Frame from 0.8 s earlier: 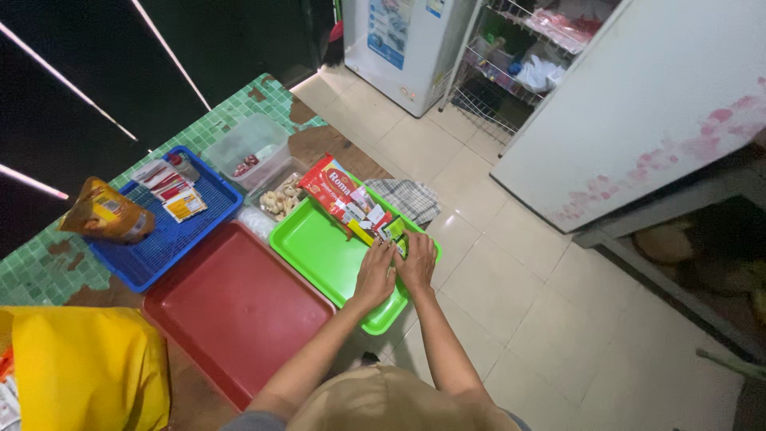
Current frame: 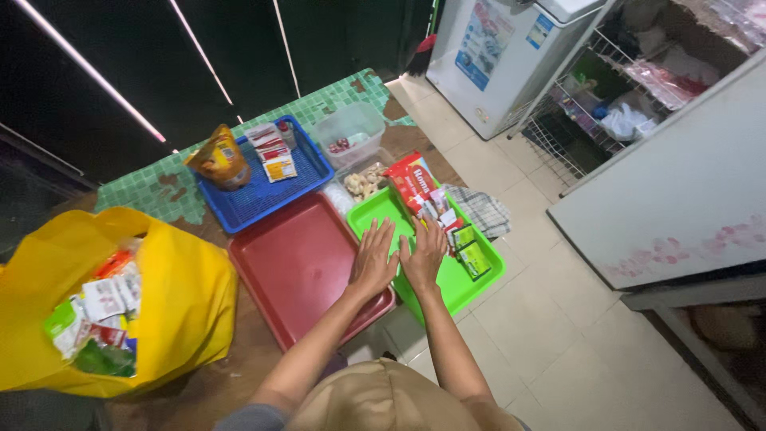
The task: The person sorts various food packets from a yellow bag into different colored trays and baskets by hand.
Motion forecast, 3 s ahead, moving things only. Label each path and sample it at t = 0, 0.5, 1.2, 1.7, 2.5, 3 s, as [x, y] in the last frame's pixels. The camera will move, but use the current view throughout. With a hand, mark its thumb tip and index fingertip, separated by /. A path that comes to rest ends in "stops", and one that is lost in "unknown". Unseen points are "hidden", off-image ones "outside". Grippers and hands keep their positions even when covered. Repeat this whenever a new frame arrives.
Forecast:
left hand: [396, 254]/[390, 223] [340, 246]/[335, 214] [273, 244]/[269, 213] [199, 254]/[191, 224] [39, 294]/[23, 267] [65, 335]/[47, 322]
right hand: [402, 238]/[415, 218] [346, 232]/[357, 212] [276, 227]/[275, 202] [202, 234]/[188, 206] [33, 284]/[5, 260] [64, 343]/[36, 330]

